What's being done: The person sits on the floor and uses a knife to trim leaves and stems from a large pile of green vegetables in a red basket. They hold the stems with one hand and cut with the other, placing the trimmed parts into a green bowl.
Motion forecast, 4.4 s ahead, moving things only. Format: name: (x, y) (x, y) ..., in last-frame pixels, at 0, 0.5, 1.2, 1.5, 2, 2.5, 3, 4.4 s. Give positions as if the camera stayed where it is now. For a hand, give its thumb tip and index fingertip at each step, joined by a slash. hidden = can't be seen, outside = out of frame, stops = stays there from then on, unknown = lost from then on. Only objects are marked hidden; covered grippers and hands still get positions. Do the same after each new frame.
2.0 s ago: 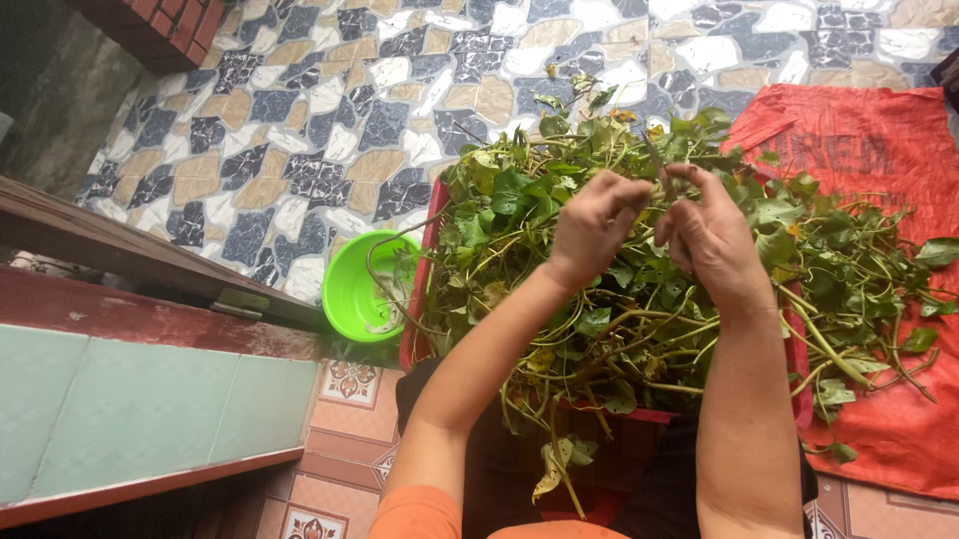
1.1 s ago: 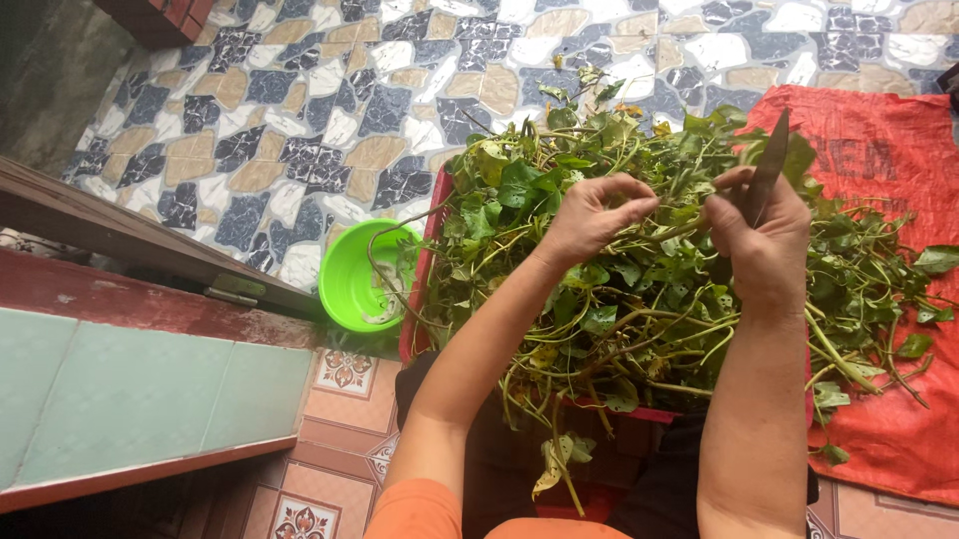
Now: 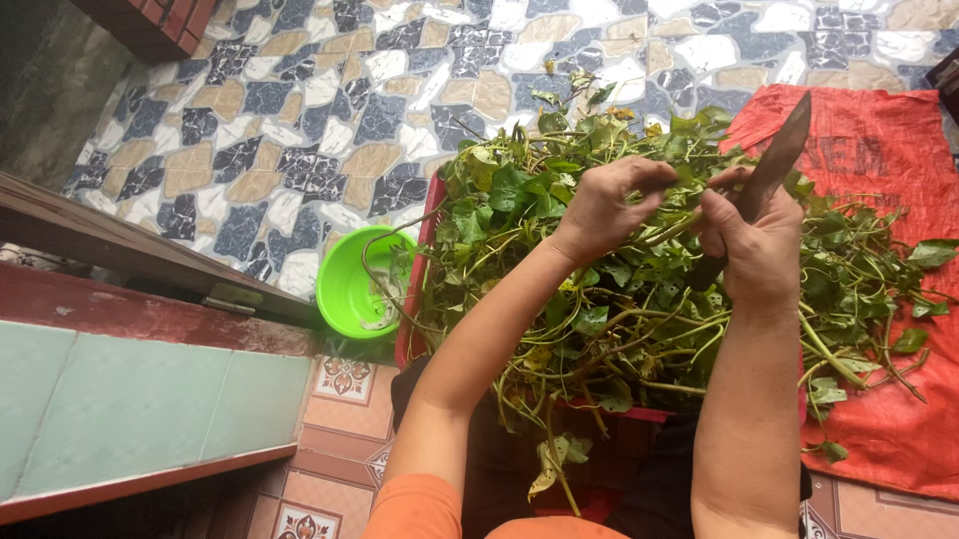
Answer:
dark-handled knife: (758, 186) (753, 187) (755, 184) (757, 187) (817, 195) (822, 191) (789, 191) (768, 192)
bunch of leafy green stems: (692, 217) (688, 220) (687, 221) (688, 228) (722, 203) (727, 216) (714, 216) (709, 176)
left hand: (666, 188)/(677, 172) (664, 192)/(664, 188) (669, 195)/(663, 187) (617, 117)/(614, 124) (586, 108)/(579, 90) (663, 188)/(668, 162) (608, 125)/(614, 126) (666, 195)/(668, 181)
right hand: (710, 196)/(718, 182) (703, 198)/(708, 188) (701, 197)/(708, 186) (702, 205)/(707, 197) (778, 172)/(780, 182) (768, 190)/(779, 187) (742, 196)/(741, 196) (781, 178)/(750, 181)

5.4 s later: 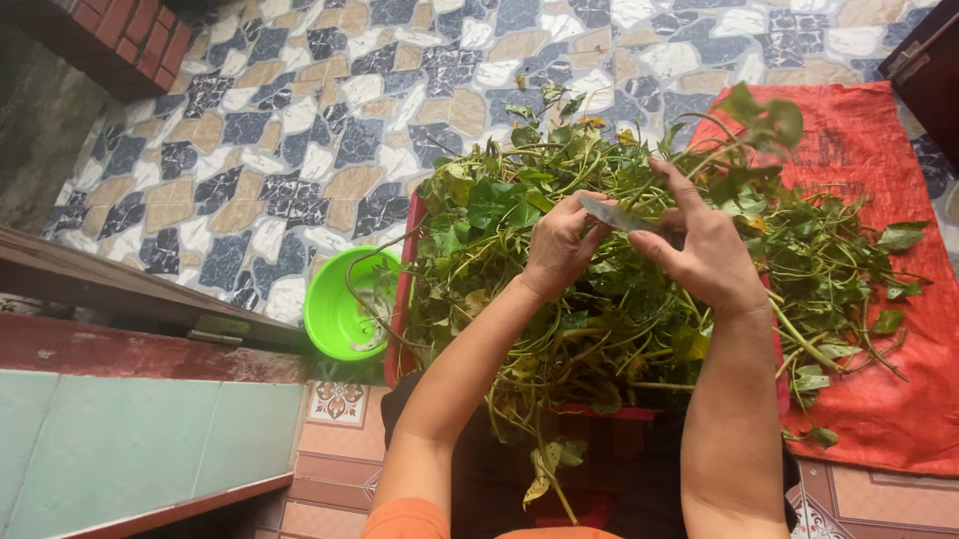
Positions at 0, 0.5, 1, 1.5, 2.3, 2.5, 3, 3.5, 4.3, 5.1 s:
dark-handled knife: (637, 226) (669, 205) (770, 192) (691, 218) (697, 198) (710, 194) (716, 189) (713, 189) (694, 197) (831, 196)
bunch of leafy green stems: (674, 183) (732, 190) (773, 187) (720, 202) (718, 192) (695, 182) (688, 181) (680, 180) (679, 198) (770, 217)
left hand: (611, 223)/(614, 206) (605, 218)/(602, 216) (569, 205)/(572, 184) (632, 221)/(623, 185) (589, 207)/(601, 199) (604, 231)/(621, 228) (628, 240)/(630, 203) (635, 238)/(618, 195) (622, 215)/(618, 207) (572, 136)/(573, 134)
right hand: (633, 241)/(660, 155) (664, 206)/(699, 184) (782, 198)/(780, 187) (706, 228)/(699, 197) (677, 197)/(686, 148) (679, 193)/(675, 168) (679, 188)/(685, 185) (672, 189)/(683, 186) (664, 192)/(676, 194) (794, 169)/(794, 163)

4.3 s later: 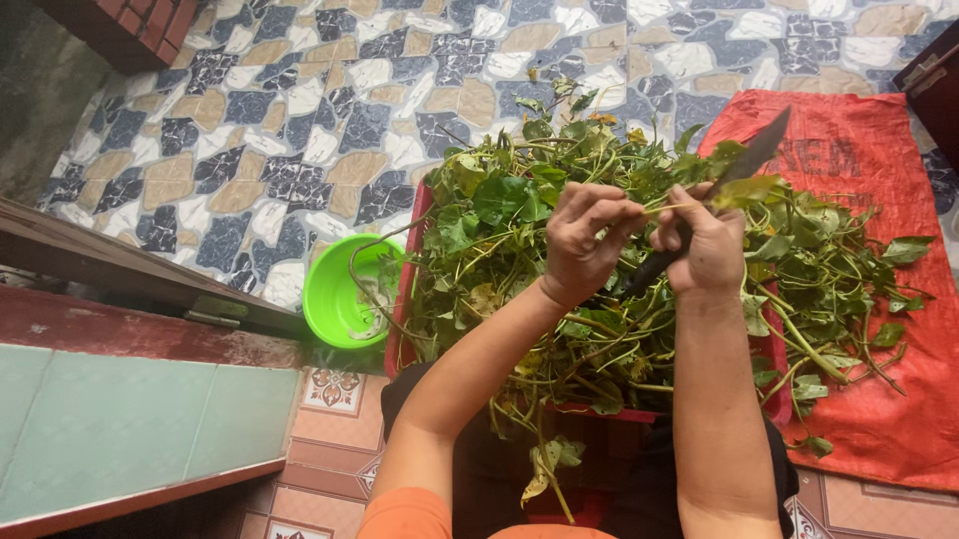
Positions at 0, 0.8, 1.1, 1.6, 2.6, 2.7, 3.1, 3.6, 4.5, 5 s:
dark-handled knife: (710, 198) (853, 203) (838, 200) (817, 195) (858, 190) (826, 195) (718, 182) (833, 152) (829, 205) (831, 168)
bunch of leafy green stems: (697, 198) (789, 221) (789, 221) hidden hidden hidden hidden hidden hidden hidden
long leafy green vine: hidden (606, 166) (613, 188) (582, 131) (661, 127) (672, 126) (700, 197) (760, 182) (721, 231) hidden
left hand: (640, 213)/(637, 204) (590, 130)/(590, 128) (597, 142)/(598, 139) (592, 84)/(578, 74) (670, 34)/(680, 35) (673, 80)/(683, 82) (688, 187)/(691, 141) (682, 234)/(683, 228) (663, 237)/(656, 245) (621, 57)/(628, 59)
right hand: (680, 191)/(693, 194) (816, 173)/(817, 167) (636, 223)/(639, 224) (782, 186)/(780, 190) (889, 197)/(877, 167) (848, 200)/(849, 153) (714, 200)/(741, 174) (822, 162)/(841, 171) (845, 171)/(835, 190) (830, 161)/(845, 120)

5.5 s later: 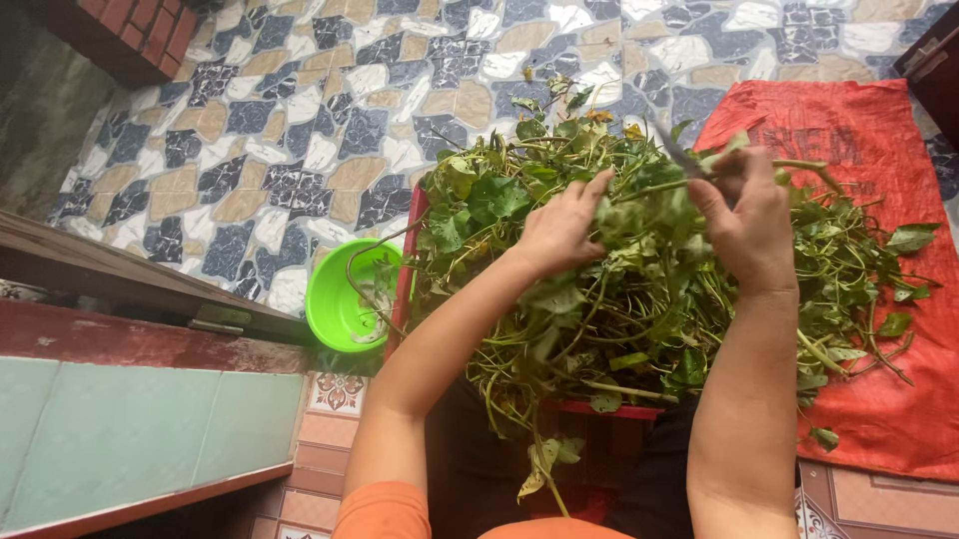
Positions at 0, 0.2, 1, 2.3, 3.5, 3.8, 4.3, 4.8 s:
dark-handled knife: (695, 171) (715, 163) (702, 170) (757, 186) (601, 223) (612, 186) (633, 180) (728, 192)
thick curved leafy vine: (689, 183) (688, 174) (683, 182) (630, 174) (630, 156) (615, 137) (799, 114) hidden
left hand: (603, 251)/(609, 176) (575, 215)/(578, 193) (638, 198)/(637, 181) (593, 156)/(602, 162) (606, 96)/(630, 97) (578, 130)/(592, 149) (859, 62)/(868, 17) (643, 188)/(615, 181)
right hand: (689, 179)/(721, 165) (703, 172)/(737, 168) (702, 184)/(724, 170) (767, 183)/(740, 160) (624, 202)/(577, 210) (624, 185)/(610, 207) (638, 189)/(627, 198) (762, 169)/(727, 170)

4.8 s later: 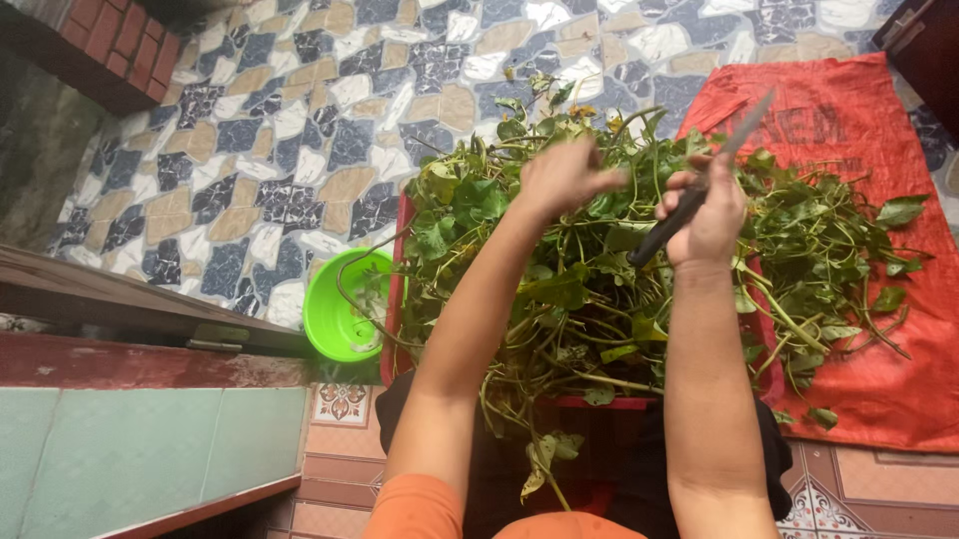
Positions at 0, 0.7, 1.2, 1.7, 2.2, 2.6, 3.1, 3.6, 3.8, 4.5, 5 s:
dark-handled knife: (704, 180) (661, 173) (647, 167) (636, 161) (777, 201) (731, 160) (672, 176) (654, 183) (672, 169) (651, 173) (669, 160)
long leafy green vine: hidden (629, 174) (630, 130) (637, 172) (621, 170) (631, 96) (672, 175) (654, 168) (654, 170) (643, 179) (648, 166)
left hand: (620, 181)/(593, 175) (631, 196)/(639, 155) (601, 161)/(607, 164) (628, 207)/(628, 206) (603, 207)/(585, 201) (629, 112)/(638, 105) (629, 225)/(619, 180) (626, 207)/(630, 201) (619, 205)/(624, 188) (616, 162)/(615, 150) (588, 130)/(570, 120)
right hand: (735, 155)/(702, 158) (673, 174)/(645, 156) (757, 169)/(756, 140) (632, 171)/(660, 166) (808, 151)/(793, 155) (726, 156)/(736, 126) (659, 186)/(687, 163) (655, 203)/(677, 154) (677, 193)/(680, 168) (660, 196)/(659, 182) (673, 185)/(675, 173)

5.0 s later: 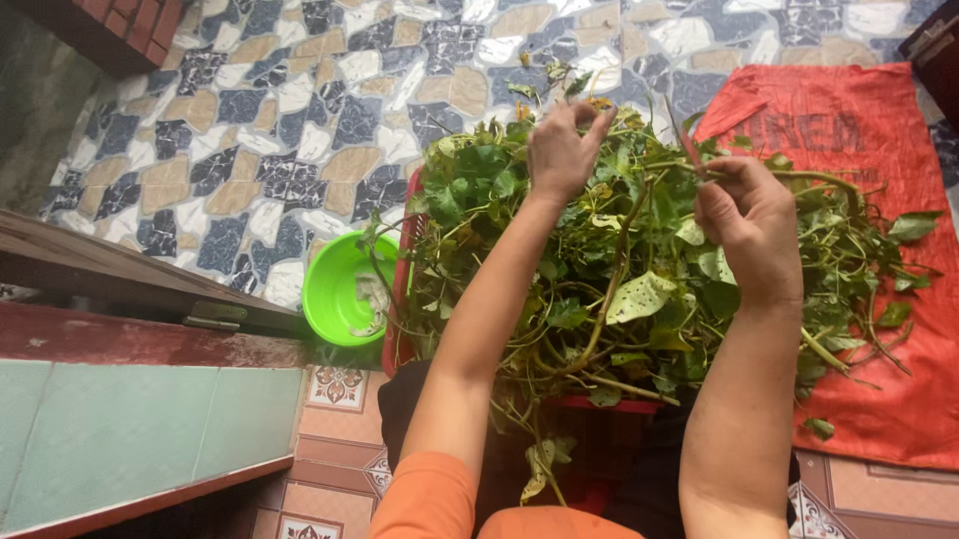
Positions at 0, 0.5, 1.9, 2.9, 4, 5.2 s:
dark-handled knife: (697, 162) (697, 166) (823, 176) (785, 155) (661, 217) (638, 183)
leafy green vine with spotted leaf: hidden hidden hidden hidden (660, 148) (672, 188)
left hand: (610, 127)/(591, 115) (648, 194)/(656, 186) (684, 209)/(689, 209) (621, 269)/(557, 264) (619, 163)/(628, 167) (602, 158)/(603, 155)
right hand: (699, 187)/(701, 175) (693, 184)/(708, 164) (832, 181)/(821, 172) (769, 170)/(777, 165) (665, 236)/(667, 175) (665, 214)/(671, 190)

